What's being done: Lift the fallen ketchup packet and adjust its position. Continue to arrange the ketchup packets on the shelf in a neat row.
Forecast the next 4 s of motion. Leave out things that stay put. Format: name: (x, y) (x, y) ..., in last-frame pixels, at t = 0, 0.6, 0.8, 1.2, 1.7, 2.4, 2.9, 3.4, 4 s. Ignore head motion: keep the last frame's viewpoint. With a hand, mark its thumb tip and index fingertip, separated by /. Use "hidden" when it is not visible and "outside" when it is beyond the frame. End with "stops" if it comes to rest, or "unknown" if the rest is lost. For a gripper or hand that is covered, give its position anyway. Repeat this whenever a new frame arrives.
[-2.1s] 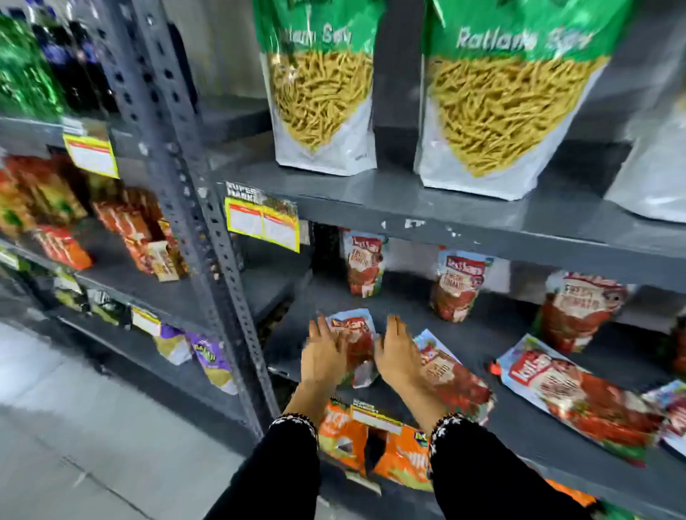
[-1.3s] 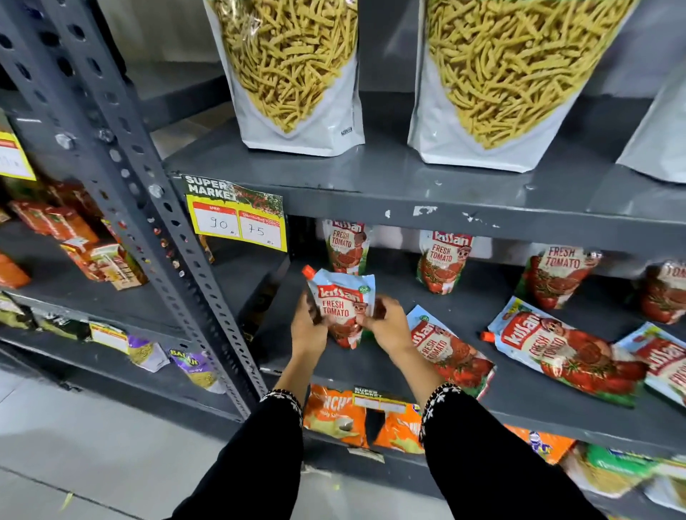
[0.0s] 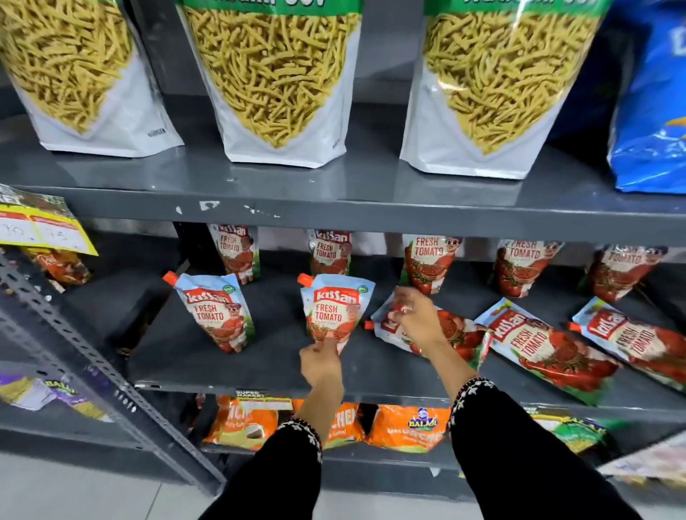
large Kissan ketchup pouch: (434, 330) (431, 330) (431, 327) (443, 299) (462, 309) stops
large Kissan ketchup pouch: (547, 350) (547, 350) (547, 350) (547, 350) (549, 349) (553, 326) (568, 307) stops
large Kissan ketchup pouch: (637, 343) (637, 343) (637, 343) (637, 343) (637, 343) (637, 343) (632, 346) (635, 350) (671, 329)
left hand: (328, 333)/(329, 347) (410, 327)/(380, 342) (411, 326)/(382, 334) (412, 303)/(398, 298) (426, 333)/(424, 348) (537, 322)/(523, 318) (565, 333)/(564, 352) (651, 358)/(658, 355) (665, 334)/(642, 338)
right hand: (395, 319)/(394, 297) (470, 325)/(472, 332) (471, 322)/(464, 326) (480, 339)/(466, 322) (513, 329)/(500, 321) (599, 344)/(603, 339) (654, 320)/(639, 303) outside outside

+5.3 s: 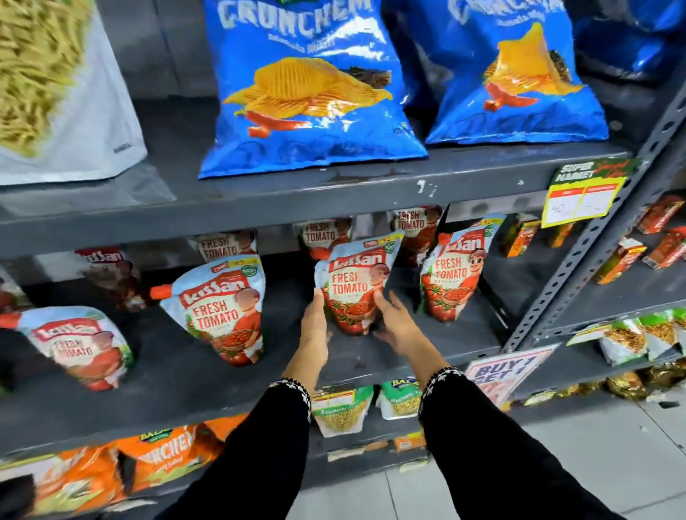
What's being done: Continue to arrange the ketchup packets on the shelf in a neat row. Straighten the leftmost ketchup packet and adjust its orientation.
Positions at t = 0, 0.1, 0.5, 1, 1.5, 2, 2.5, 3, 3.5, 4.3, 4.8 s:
left hand: (319, 289)/(322, 299) (321, 284)/(330, 293) (316, 287)/(325, 293) (278, 306)/(291, 320) (193, 321)/(213, 337) (192, 308)/(216, 317) (194, 309)/(213, 320) (130, 346)/(155, 358) (56, 341)/(89, 349) (0, 371)/(32, 385) outside
right hand: (373, 292)/(384, 294) (375, 287)/(373, 292) (371, 293)/(364, 298) (367, 313)/(375, 326) (254, 314)/(266, 309) (245, 315)/(253, 315) (252, 316)/(257, 317) (228, 342)/(243, 348) (114, 341)/(104, 345) (98, 359)/(116, 373) outside

